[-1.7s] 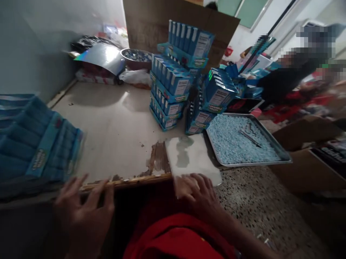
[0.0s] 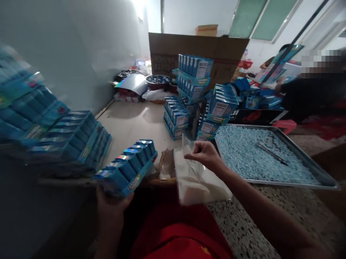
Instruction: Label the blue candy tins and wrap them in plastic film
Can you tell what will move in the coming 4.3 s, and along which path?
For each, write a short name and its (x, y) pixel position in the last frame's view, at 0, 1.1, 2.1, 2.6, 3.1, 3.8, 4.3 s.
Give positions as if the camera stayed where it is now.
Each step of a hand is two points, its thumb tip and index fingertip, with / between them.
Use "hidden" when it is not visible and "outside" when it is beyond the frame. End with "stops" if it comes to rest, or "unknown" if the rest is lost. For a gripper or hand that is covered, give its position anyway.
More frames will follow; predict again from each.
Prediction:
display box of blue candy tins: hidden (151, 180) (150, 181) (150, 178) (149, 178) (154, 187) (154, 192)
clear plastic film sleeve: (195, 171) (153, 143) (149, 145) (143, 138) (143, 141) (150, 147) (151, 173)
right hand: (185, 157)/(197, 156) (146, 150)/(148, 149) (162, 156)/(161, 158) (159, 152)/(156, 152) (158, 160)/(154, 153) (161, 159)/(159, 160) (163, 179)/(164, 186)

